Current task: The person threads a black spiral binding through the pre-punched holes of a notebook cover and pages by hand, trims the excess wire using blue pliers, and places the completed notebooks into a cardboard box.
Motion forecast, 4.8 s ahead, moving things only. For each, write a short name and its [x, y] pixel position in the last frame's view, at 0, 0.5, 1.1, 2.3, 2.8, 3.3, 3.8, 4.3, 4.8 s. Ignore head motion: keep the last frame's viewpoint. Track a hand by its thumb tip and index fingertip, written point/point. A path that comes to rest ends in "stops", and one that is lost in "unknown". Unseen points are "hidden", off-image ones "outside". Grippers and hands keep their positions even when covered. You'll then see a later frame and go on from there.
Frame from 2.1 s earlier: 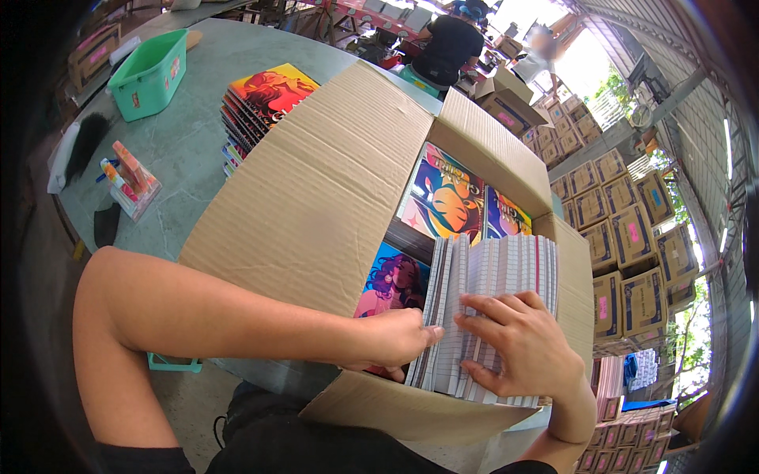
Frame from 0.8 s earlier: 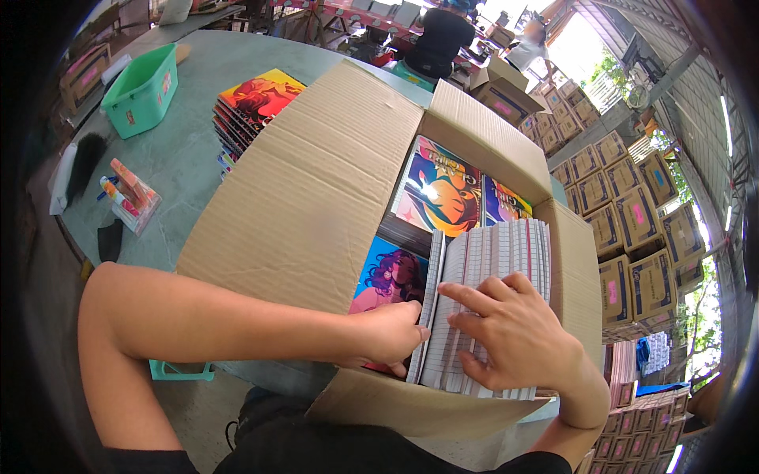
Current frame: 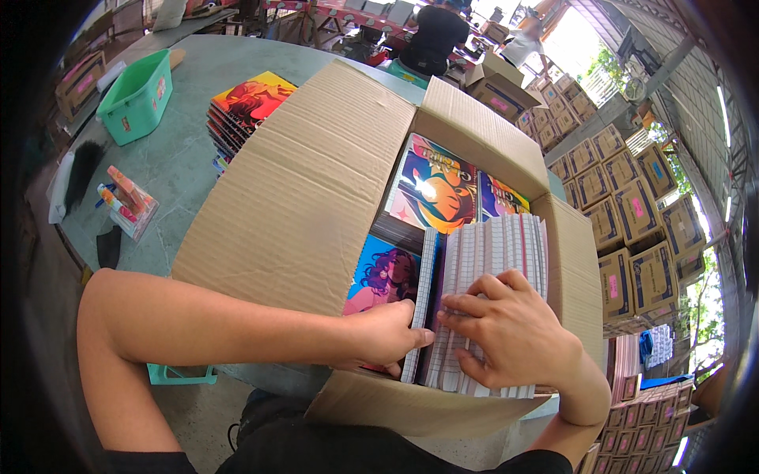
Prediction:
thin stack of pink-and-blue unbound notebooks: [489, 284] [475, 283] [447, 296] [169, 157] [158, 160] stops
thick stack of pink-and-blue unbound notebooks: [385, 278] [385, 278] [385, 278] [385, 278] [385, 278] [422, 315] [404, 310] [409, 303] [444, 303]
left hand: [430, 335]/[414, 335] [438, 270]/[425, 292] [465, 318]/[429, 307] [171, 162]/[173, 161] [142, 150]/[144, 147] [371, 414]/[392, 380] [379, 401]/[383, 368] [378, 401]/[370, 377] [455, 356]/[391, 314]
right hand: [465, 351]/[457, 322] [447, 341]/[457, 327] [498, 344]/[496, 337] [482, 387]/[481, 391] [446, 385]/[475, 382] [370, 332]/[363, 295] [348, 332]/[345, 303] [378, 344]/[370, 302] [391, 291]/[393, 285]

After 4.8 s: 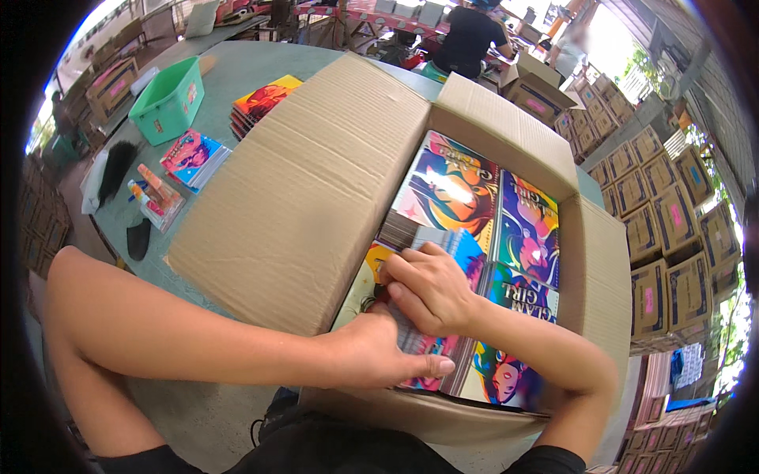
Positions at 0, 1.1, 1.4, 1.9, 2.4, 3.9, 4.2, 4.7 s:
thick stack of pink-and-blue unbound notebooks: [436, 308] [157, 198] [193, 240] [200, 236] [198, 201] [188, 150] stops
stack of dark blue Glam Girl unbound notebooks: [514, 338] [514, 338] [514, 338] [514, 338] [514, 338] [514, 338] [521, 324] [518, 315]
left hand: [450, 368]/[393, 316] [133, 215]/[153, 186] [178, 259]/[194, 219] [180, 256]/[175, 216] [167, 234]/[178, 206] [438, 306]/[448, 293] [416, 309]/[420, 296] [465, 330]/[454, 332]
right hand: [390, 292]/[394, 286] [261, 460]/[267, 441] [204, 325]/[213, 270] [216, 259]/[243, 235] [218, 214]/[230, 212] [424, 419]/[459, 411] [440, 365]/[456, 357] [480, 382]/[484, 365]

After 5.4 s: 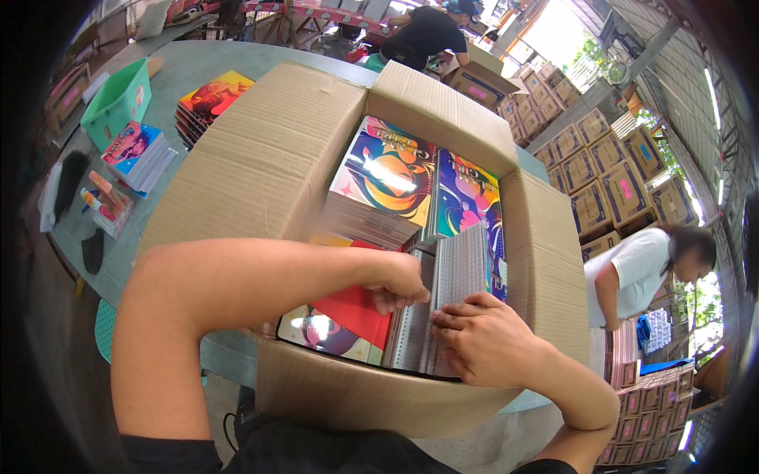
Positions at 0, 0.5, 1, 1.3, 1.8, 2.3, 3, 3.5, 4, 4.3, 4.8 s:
stack of dark blue Glam Girl unbound notebooks: [465, 284] [467, 284] [472, 283] [476, 281] [463, 302] [274, 82] [119, 139] stops
stack of dark blue Glam Girl unbound notebooks: hidden hidden hidden hidden hidden [441, 312] [441, 312] [441, 312] [441, 312] [444, 315] [457, 314]
left hand: [421, 300]/[406, 302] [436, 304]/[432, 307] [434, 308]/[429, 309] [430, 338]/[429, 324] [468, 328]/[445, 320] [135, 64]/[205, 68] [122, 141]/[132, 144] [111, 149]/[123, 148] [425, 303]/[395, 301] [449, 286]/[433, 300] [457, 333]/[442, 320]
right hand: [450, 355]/[453, 336] [451, 359]/[441, 329] [454, 359]/[459, 338] [457, 362]/[466, 344] [467, 447]/[481, 420] [496, 357]/[495, 337] [519, 338]/[504, 358] [485, 354]/[486, 373] [469, 388]/[489, 389] [463, 376]/[477, 384] [473, 380]/[479, 380]

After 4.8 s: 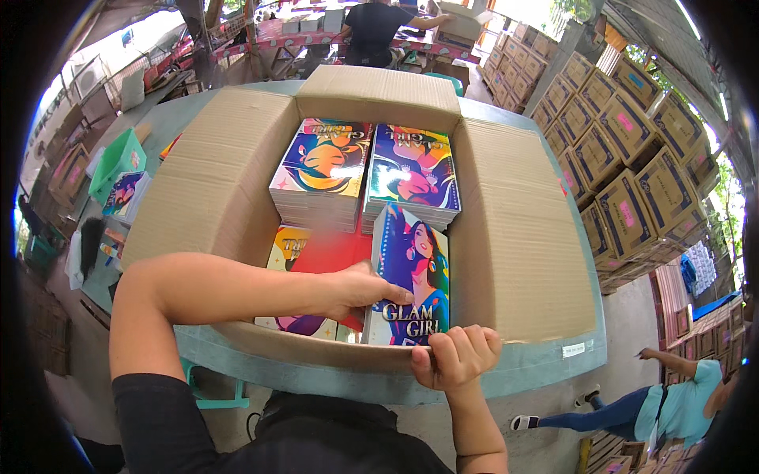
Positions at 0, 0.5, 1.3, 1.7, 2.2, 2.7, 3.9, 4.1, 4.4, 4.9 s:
stack of dark blue Glam Girl unbound notebooks: [410, 278] [209, 214] [92, 224] [119, 189] stops
stack of spiral-bound notebooks with orange top cover: [170, 147] [170, 147] [170, 147] [170, 147] [170, 147] [249, 174] [224, 217] [224, 216] [181, 208] [181, 208]
open cardboard box: [362, 233] [304, 203] [304, 203] [304, 203] [304, 203] [304, 203] [304, 203] [304, 203] [280, 208] [290, 212]
left hand: [414, 299]/[405, 290] [212, 283]/[231, 177] [102, 286]/[100, 284] [117, 297]/[114, 298] [112, 295]/[107, 295] [112, 298]/[108, 298] [112, 299]/[107, 300] [115, 291]/[110, 289] [113, 292]/[106, 288] [118, 287]/[113, 275]
right hand: [416, 345]/[437, 348] [390, 296]/[531, 267] [108, 222]/[114, 219] [129, 186]/[134, 189] [186, 228]/[189, 248] [290, 161]/[286, 164] [268, 213]/[270, 215] [264, 200]/[268, 201] [163, 169]/[177, 142] [213, 268]/[236, 266]

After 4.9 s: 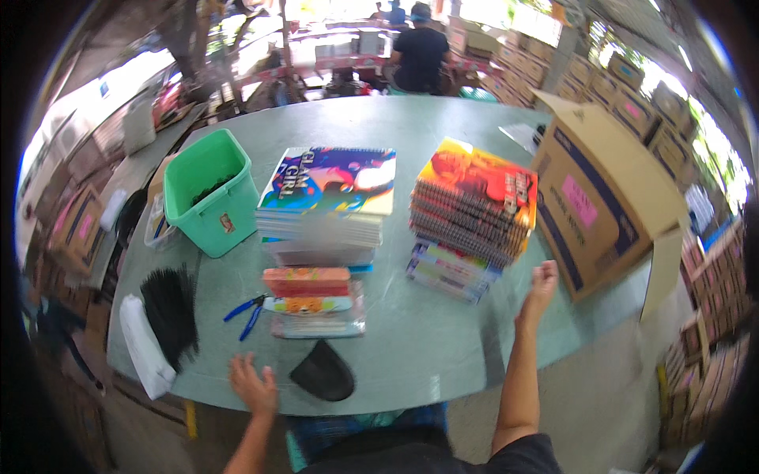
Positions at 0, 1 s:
left hand: [265, 371]/[246, 356] [288, 395]/[286, 379]
right hand: [535, 266]/[545, 258] [470, 292]/[504, 285]

